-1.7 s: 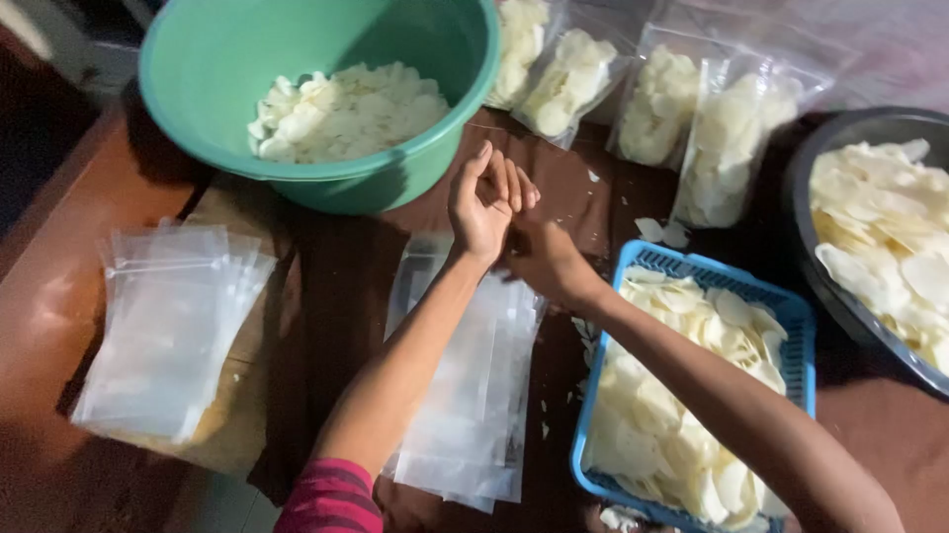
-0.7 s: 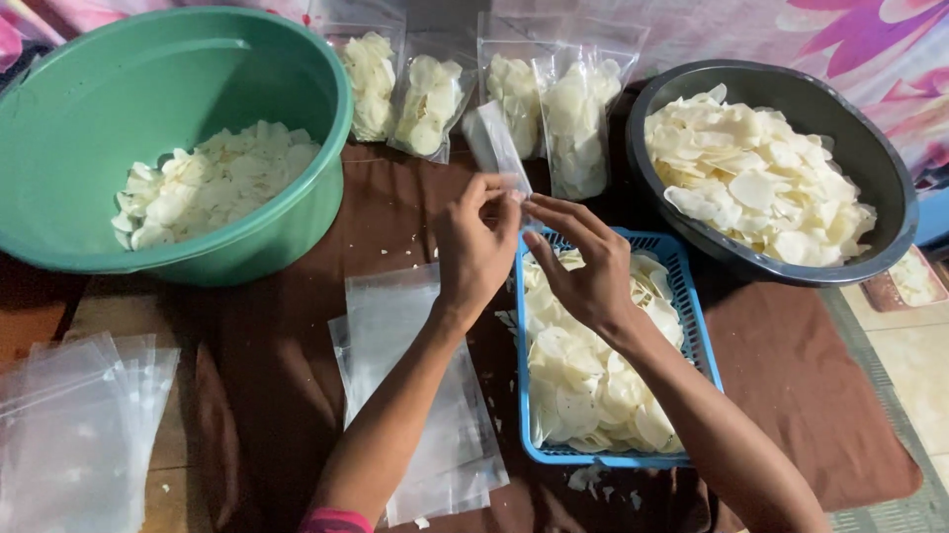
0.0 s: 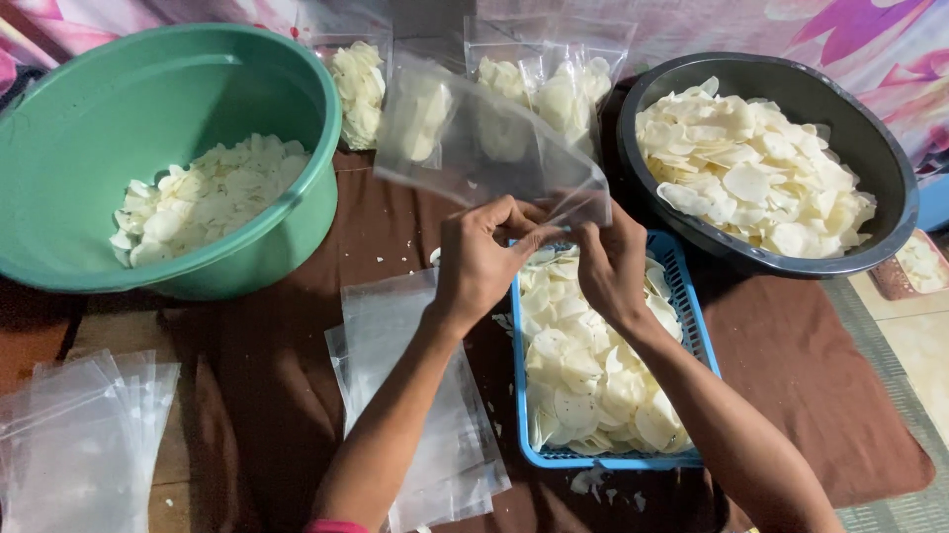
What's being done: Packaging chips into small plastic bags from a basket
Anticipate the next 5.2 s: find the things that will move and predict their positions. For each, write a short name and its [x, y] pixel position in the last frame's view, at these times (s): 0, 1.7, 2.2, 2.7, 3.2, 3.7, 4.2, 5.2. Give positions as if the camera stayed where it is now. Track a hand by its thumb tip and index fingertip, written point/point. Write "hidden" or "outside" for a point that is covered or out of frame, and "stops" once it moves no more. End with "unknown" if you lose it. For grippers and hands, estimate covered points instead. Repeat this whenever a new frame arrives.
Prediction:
clear plastic zip bag: [486, 145] [618, 226] [590, 307] [564, 229] [493, 242] [475, 236] [470, 230] [492, 247]
left hand: [560, 233]/[535, 240] [628, 329]/[627, 337] [547, 368]/[588, 243] [549, 276]/[543, 199] [481, 290]/[449, 223] [488, 297]/[444, 234] [490, 296]/[442, 231] [489, 305]/[444, 234]
right hand: [568, 207]/[544, 210] [571, 177]/[547, 139] [539, 290]/[522, 262] [562, 282]/[641, 116] [546, 253]/[565, 141] [564, 248]/[564, 176] [573, 366]/[581, 268] [553, 288]/[555, 284]

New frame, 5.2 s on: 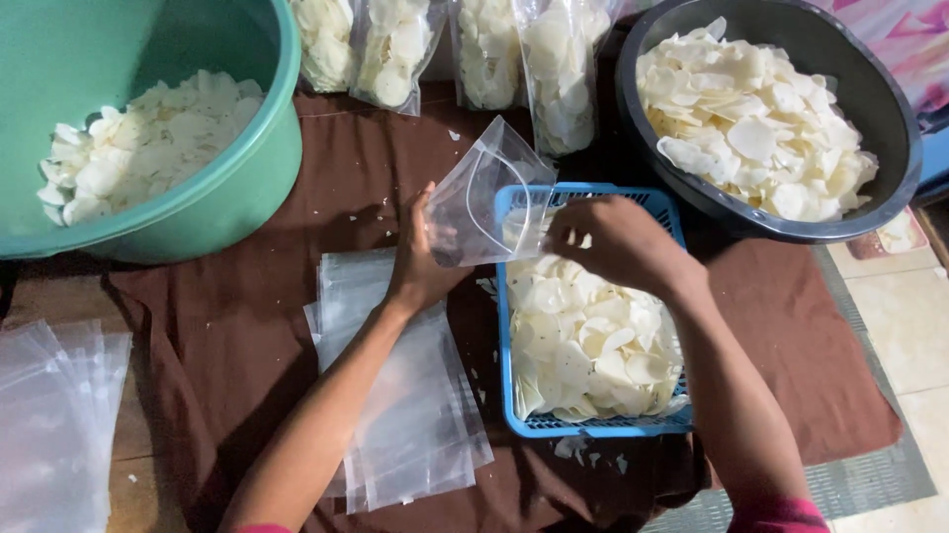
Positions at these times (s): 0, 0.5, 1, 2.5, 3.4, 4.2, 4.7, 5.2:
right hand: [555, 250]/[557, 245] [620, 159]/[612, 179] [578, 252]/[585, 216] [607, 193]/[598, 176] [594, 214]/[595, 208] [579, 184]/[595, 211] [591, 233]/[597, 224] [637, 161]/[631, 144]

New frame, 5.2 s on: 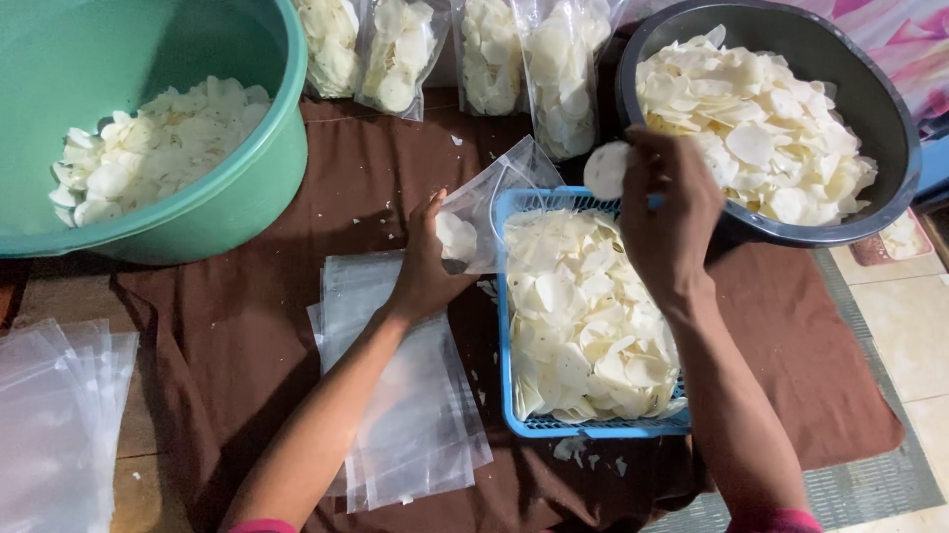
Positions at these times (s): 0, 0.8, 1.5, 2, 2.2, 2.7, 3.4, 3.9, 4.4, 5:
clear plastic zip bag: [497, 212] [502, 217] [499, 212] [498, 217] [495, 217] [496, 215] [491, 214] [492, 211] [492, 208] [482, 256]
right hand: [636, 161]/[629, 144] [561, 252]/[572, 258] [600, 169]/[602, 189] [582, 207]/[581, 208] [630, 159]/[618, 146] [593, 196]/[576, 182] [636, 162]/[616, 146] [571, 206]/[557, 190] [588, 182]/[589, 176] [619, 165]/[590, 151]

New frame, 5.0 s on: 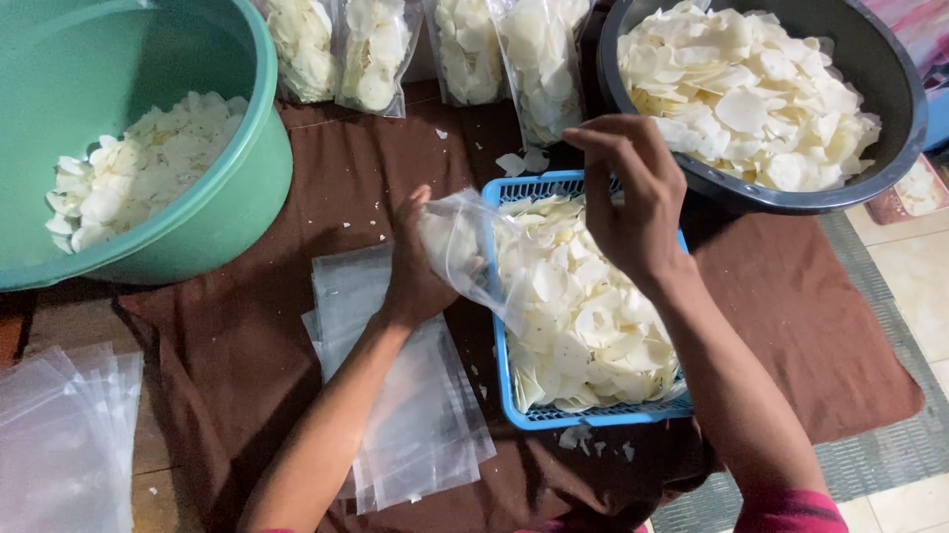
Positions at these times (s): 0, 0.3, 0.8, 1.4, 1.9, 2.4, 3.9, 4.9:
clear plastic zip bag: [472, 249] [471, 208] [478, 208] [482, 212] [470, 195] [477, 199] [471, 187] [480, 189]
right hand: [598, 145]/[566, 133] [594, 219]/[570, 204] [562, 211]/[578, 206] [538, 185]/[551, 204] [601, 206]/[602, 207] [573, 197]/[581, 200] [622, 202]/[615, 192] [554, 236]/[548, 208]

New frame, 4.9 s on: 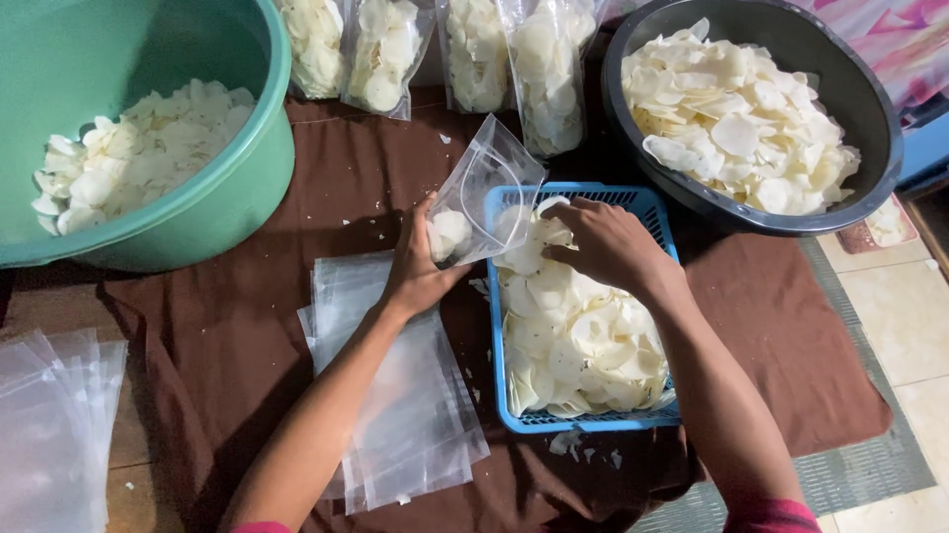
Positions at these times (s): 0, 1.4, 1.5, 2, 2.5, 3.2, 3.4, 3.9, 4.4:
clear plastic zip bag: [483, 195] [459, 187] [472, 196] [488, 209] stops
oval white chip: hidden hidden hidden hidden hidden [556, 191] [594, 153] hidden hidden
right hand: [556, 246]/[550, 219] [529, 261]/[526, 227] [542, 250]/[544, 215] [572, 178]/[589, 135] [562, 197]/[551, 145] [579, 186]/[576, 163] [614, 154]/[606, 153] [599, 183]/[562, 158] [518, 264]/[527, 236]

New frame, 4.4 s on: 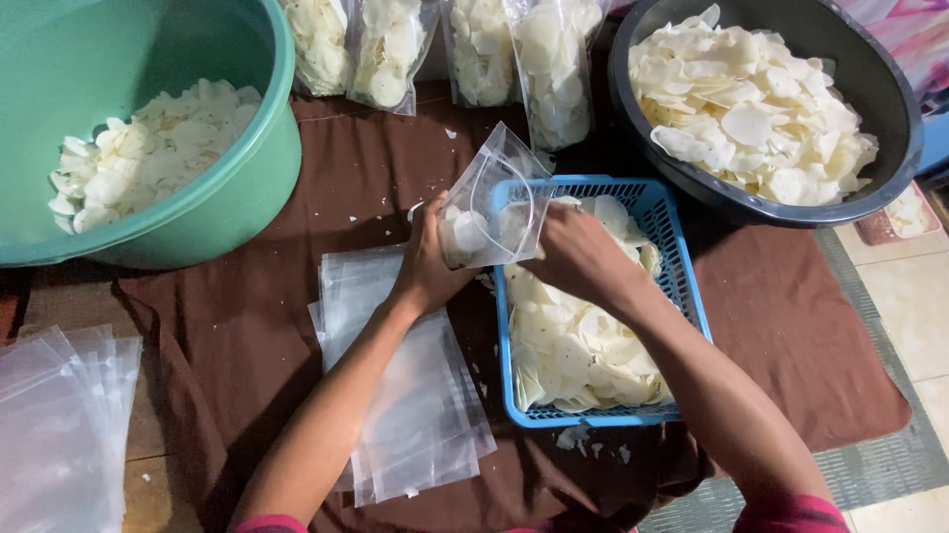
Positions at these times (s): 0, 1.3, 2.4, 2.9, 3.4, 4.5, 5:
right hand: [520, 258]/[528, 229] [558, 235]/[557, 223] unknown

